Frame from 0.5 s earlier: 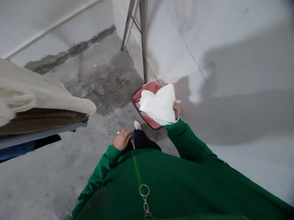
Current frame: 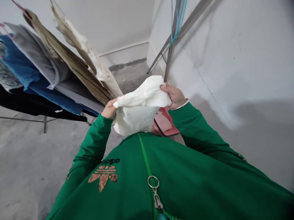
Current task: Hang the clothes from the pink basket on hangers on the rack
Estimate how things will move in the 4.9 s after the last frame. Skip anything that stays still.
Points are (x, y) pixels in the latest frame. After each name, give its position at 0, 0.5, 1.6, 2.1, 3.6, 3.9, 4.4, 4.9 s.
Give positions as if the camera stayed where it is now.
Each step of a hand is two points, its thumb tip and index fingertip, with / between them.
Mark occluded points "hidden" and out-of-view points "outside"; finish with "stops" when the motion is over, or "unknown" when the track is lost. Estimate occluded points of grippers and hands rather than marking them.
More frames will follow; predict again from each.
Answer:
plain white top: (140, 107) (126, 97) (141, 112) (133, 109) (144, 109) (149, 107) (152, 115) (143, 123)
left hand: (123, 104)/(127, 102) (103, 84)/(113, 80) (128, 113)/(127, 107) (114, 102)/(110, 99) (122, 118)/(121, 116) (148, 136)/(147, 134) (144, 97)/(140, 82) (132, 102)/(133, 105)
right hand: (157, 86)/(154, 87) (143, 70)/(145, 66) (148, 97)/(142, 95) (157, 98)/(157, 96) (166, 76)/(166, 82) (165, 68)/(159, 76) unknown

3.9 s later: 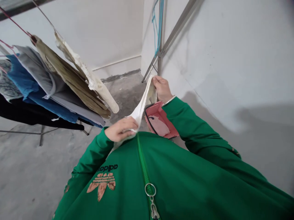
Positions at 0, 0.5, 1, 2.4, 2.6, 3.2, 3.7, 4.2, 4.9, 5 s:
plain white top: (140, 110) (144, 117) (137, 125) (123, 118) (119, 120) (123, 123) (120, 109) (120, 119) (133, 118) (135, 117)
light blue hanger: (158, 28) (158, 28) (158, 28) (158, 28) outside outside (158, 92) (153, 107) (145, 107) (145, 106)
left hand: (139, 136)/(139, 135) (134, 100)/(131, 87) (125, 106)/(126, 109) (114, 101)/(113, 105) (115, 104)/(112, 109) (115, 104)/(112, 111) (109, 97)/(110, 100) (115, 104)/(114, 109) (127, 111)/(127, 111) (125, 109)/(125, 110)

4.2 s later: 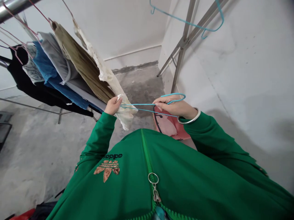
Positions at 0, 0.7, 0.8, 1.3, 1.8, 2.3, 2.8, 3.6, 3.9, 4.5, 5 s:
plain white top: (125, 112) (139, 113) (141, 112) (129, 115) (131, 113) (135, 110) (138, 106) (142, 106) (139, 103) (140, 108) (158, 95)
light blue hanger: (154, 106) (146, 104) (146, 103) (142, 94) (128, 98) (135, 95) (144, 82) (136, 89) (122, 84) (134, 92) (143, 50)
left hand: (122, 97)/(121, 102) (133, 105)/(133, 105) (131, 103)/(132, 103) (123, 98)/(123, 98) (113, 102)/(111, 103) (119, 99)/(117, 100) (112, 102)/(112, 103) (121, 95)/(121, 98) (110, 93)/(110, 95) (118, 98)/(118, 99) (118, 108)/(120, 107)
right hand: (157, 103)/(156, 108) (141, 103)/(141, 106) (145, 97)/(145, 96) (138, 118)/(134, 113) (155, 108)/(154, 106) (154, 101)/(153, 101) (163, 89)/(160, 92) (160, 92)/(157, 93) (170, 95)/(169, 97) (159, 102)/(157, 105) (173, 71)/(175, 77)

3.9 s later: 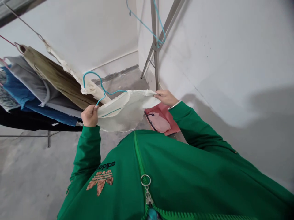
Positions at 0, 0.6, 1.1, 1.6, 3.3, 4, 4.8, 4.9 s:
plain white top: (126, 110) (128, 115) (140, 101) (71, 63) (87, 72) stops
white top with blue trim: (158, 122) (158, 122) (158, 122) (158, 122) hidden (155, 106) (128, 100) (128, 101)
light blue hanger: (106, 95) (119, 101) (119, 64) (59, 26) hidden (64, 36) stops
left hand: (96, 106)/(98, 108) (105, 109)/(105, 110) (108, 119)/(110, 117) (108, 125)/(110, 124) (137, 138)/(138, 140) (150, 96)/(153, 83) (113, 101)/(112, 99) (114, 102)/(113, 101)
right hand: (153, 96)/(154, 98) (144, 105)/(144, 108) (148, 76)/(153, 80) (90, 51)/(93, 55) unknown

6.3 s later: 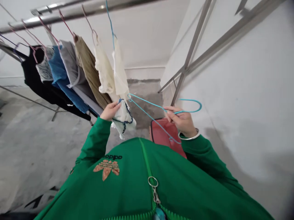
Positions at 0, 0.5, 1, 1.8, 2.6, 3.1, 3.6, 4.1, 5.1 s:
white top with blue trim: (124, 119) (126, 119) (135, 125) (121, 127) (121, 124) (126, 122) (131, 120) (133, 118) (153, 126)
light blue hanger: (163, 116) (143, 118) (137, 108) (127, 114) (114, 113) (118, 114) (134, 106) (133, 105) (156, 96)
left hand: (124, 104)/(124, 103) (129, 113)/(131, 111) (127, 112)/(128, 111) (113, 116)/(114, 118) (103, 115)/(104, 114) (109, 116)/(110, 117) (108, 120)/(106, 120) (116, 111)/(115, 113) (121, 119)/(122, 114)
right hand: (166, 111)/(162, 108) (140, 118)/(136, 118) (140, 117)/(139, 114) (134, 126)/(129, 123) (146, 132)/(142, 127) (146, 114)/(144, 113) (150, 108)/(149, 109) (150, 108)/(149, 111) (171, 114)/(170, 118)

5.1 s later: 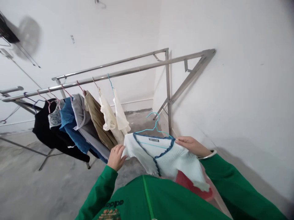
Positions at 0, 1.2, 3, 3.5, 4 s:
cream lace top on a pale hanger: (109, 117) (109, 117) (108, 113) (99, 106) (99, 106)
white top with blue trim: (161, 158) (134, 110) (134, 110) (134, 110) (132, 106)
light blue hanger: (155, 128) (132, 85) stops
black top on a hanger: (48, 131) (48, 131) (91, 127) (100, 83) hidden
gray patterned top on a hanger: (55, 116) (55, 116) (98, 115) hidden hidden
blue shirt on a hanger: (70, 124) (70, 124) (98, 127) (89, 108) (89, 108)
gray hoodie on a hanger: (84, 120) (84, 120) (104, 132) (96, 127) (87, 123)
khaki garment on a hanger: (97, 121) (97, 121) (103, 135) (102, 128) (102, 128)

